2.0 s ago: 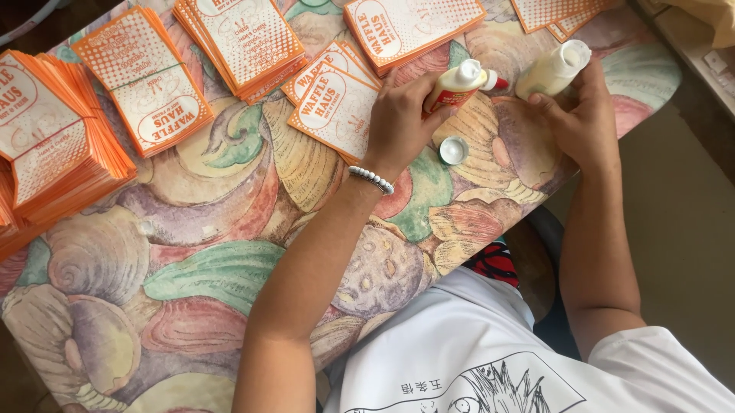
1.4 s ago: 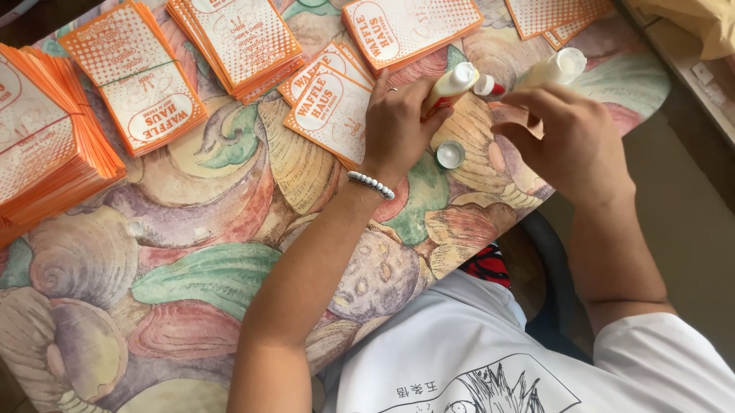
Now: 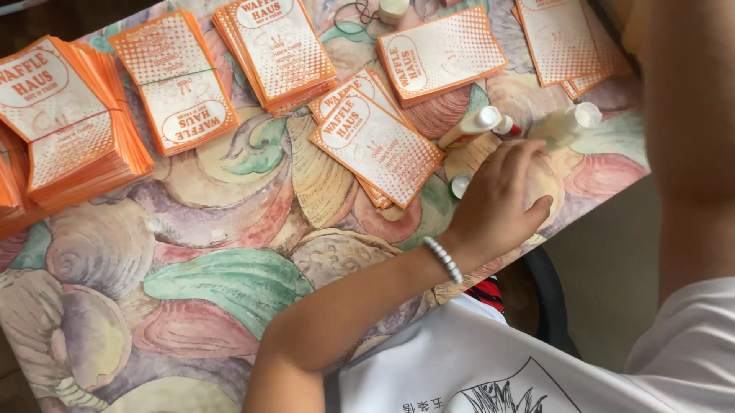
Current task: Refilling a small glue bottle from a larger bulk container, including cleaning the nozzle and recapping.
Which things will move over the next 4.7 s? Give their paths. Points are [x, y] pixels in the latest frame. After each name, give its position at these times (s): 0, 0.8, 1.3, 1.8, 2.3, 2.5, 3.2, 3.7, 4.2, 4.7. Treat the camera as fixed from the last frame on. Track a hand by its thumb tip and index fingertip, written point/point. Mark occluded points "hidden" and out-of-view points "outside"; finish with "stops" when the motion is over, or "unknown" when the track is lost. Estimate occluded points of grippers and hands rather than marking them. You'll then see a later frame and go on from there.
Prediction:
translucent bulk glue bottle: [562, 126] [574, 129] [577, 136] hidden hidden hidden [574, 139] [585, 138] [605, 155] [605, 155]
round dark green rag: hidden [665, 146] [600, 144] [581, 160] [561, 166] [564, 166] [654, 143] [661, 150] [656, 213] [614, 182]
left hand: [545, 197]/[545, 141] [581, 161]/[567, 79] [535, 148]/[557, 76] [558, 151]/[551, 69] [531, 148]/[544, 68] [535, 148]/[545, 70] [565, 153]/[546, 73] [566, 164]/[558, 75] [578, 201]/[619, 182] [499, 139]/[480, 112]

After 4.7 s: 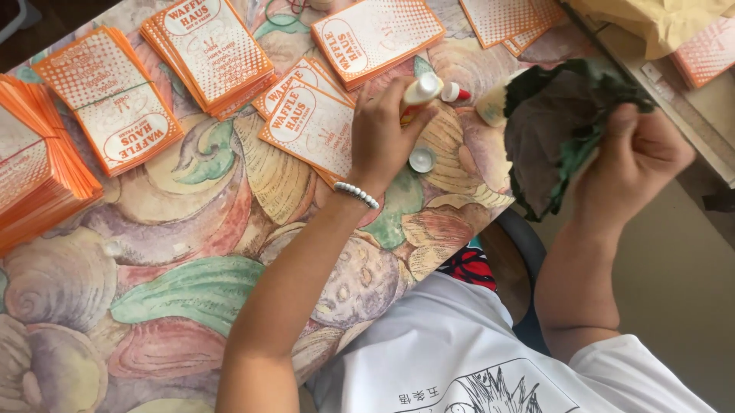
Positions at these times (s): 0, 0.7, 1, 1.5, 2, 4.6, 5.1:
small white glue bottle with red and yellow label: [419, 94] [447, 132] [451, 135] [445, 132] [452, 138] [421, 102] [423, 96]
round dark green rag: [559, 132] [458, 155] [459, 156] [469, 137] [461, 152] hidden hidden
left hand: [443, 109]/[421, 85] [446, 145]/[446, 119] [437, 147]/[446, 124] [445, 144]/[443, 119] [439, 148]/[447, 125] [440, 107]/[420, 86] [442, 108]/[424, 79]
right hand: [627, 107]/[628, 162] [461, 141]/[469, 109] [467, 137]/[479, 124] [482, 127]/[492, 112] [463, 142]/[477, 124] unknown

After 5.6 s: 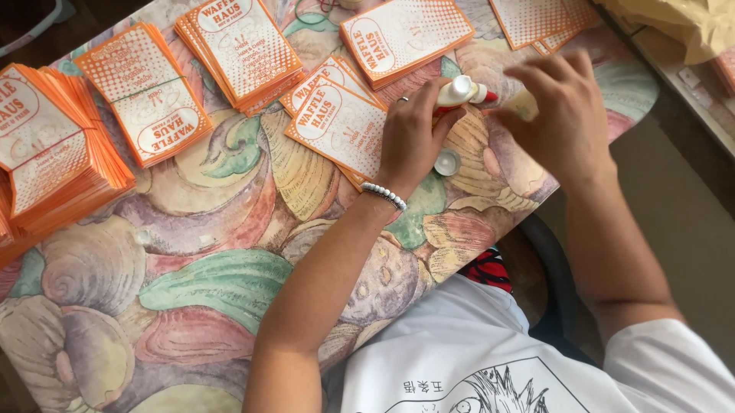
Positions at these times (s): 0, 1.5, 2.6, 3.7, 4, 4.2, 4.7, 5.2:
white nozzle cap with red tip: [483, 94] [473, 75] [471, 82] [469, 75] [470, 81] [468, 79] [465, 79] [468, 73]
right hand: [488, 116]/[502, 74] [463, 93]/[464, 81] [463, 97]/[486, 92] [451, 92]/[483, 81] [474, 88]/[461, 86] [465, 87]/[486, 87] [466, 91]/[453, 84] [460, 91]/[466, 56]

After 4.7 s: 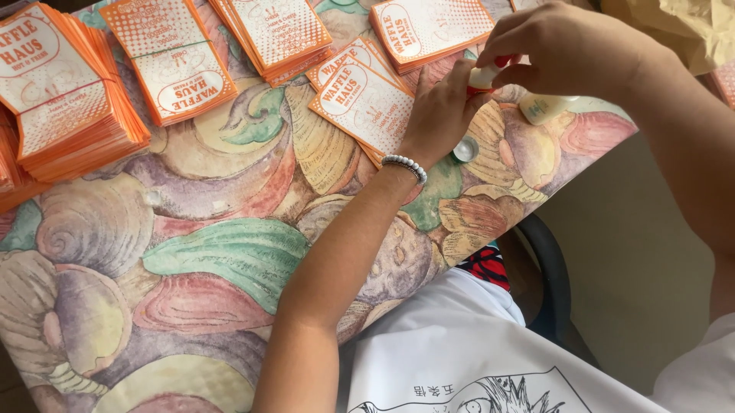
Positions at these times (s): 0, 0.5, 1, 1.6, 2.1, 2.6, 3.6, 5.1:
right hand: [493, 79]/[481, 72] [486, 78]/[496, 45] [474, 76]/[521, 12] [477, 77]/[515, 21] [484, 81]/[515, 15] [483, 84]/[524, 8] [480, 75]/[521, 13] [472, 98]/[550, 37]

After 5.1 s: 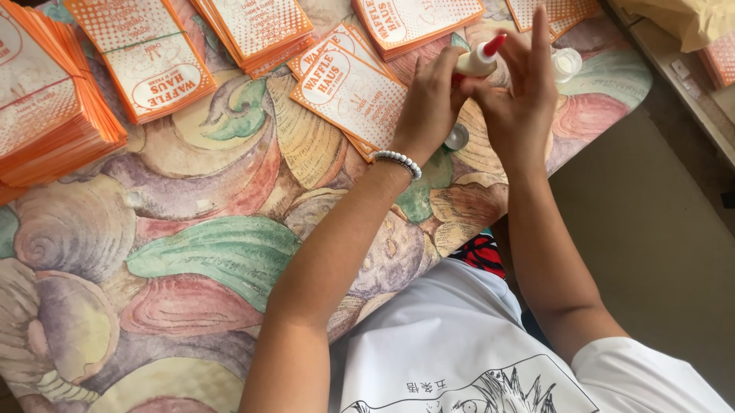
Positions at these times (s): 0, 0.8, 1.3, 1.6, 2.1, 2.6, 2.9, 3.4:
translucent bulk glue bottle: [562, 67] [562, 67] [551, 80] stops
teal metal screw cap: [456, 137] [581, 102] [577, 62] stops
left hand: [481, 77]/[467, 60] [488, 88]/[472, 42] [554, 103]/[543, 53] [551, 97]/[548, 54] [552, 97]/[551, 51] stops
right hand: [460, 84]/[538, 17] [560, 119]/[579, 83] [560, 85]/[592, 50] [590, 76]/[545, 53] [551, 83]/[591, 50] [547, 73]/[602, 61] [576, 77]/[556, 50] [583, 82]/[549, 50]

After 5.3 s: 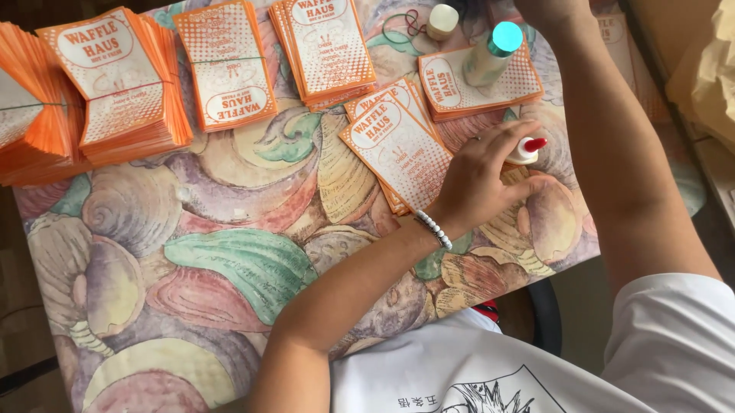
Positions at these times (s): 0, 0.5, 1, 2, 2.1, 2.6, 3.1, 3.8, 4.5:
small white glue bottle with red and yellow label: [519, 156] [519, 157] [507, 170] [507, 170] [507, 170] [498, 155] [500, 153] [503, 170] [518, 167]
white nozzle cap with red tip: [531, 146] [526, 147] hidden hidden [522, 164] [513, 151] [515, 148] [499, 172] [543, 165]
round dark green rag: hidden hidden [603, 96] [521, 130] [530, 111] hidden hidden outside outside
left hand: [551, 180]/[540, 121] [551, 185]/[540, 124] [596, 103]/[564, 24] [489, 146]/[471, 131] [526, 185]/[493, 138] [515, 171]/[513, 139] [509, 169]/[503, 140] [531, 194]/[511, 129] outside/[435, 5]

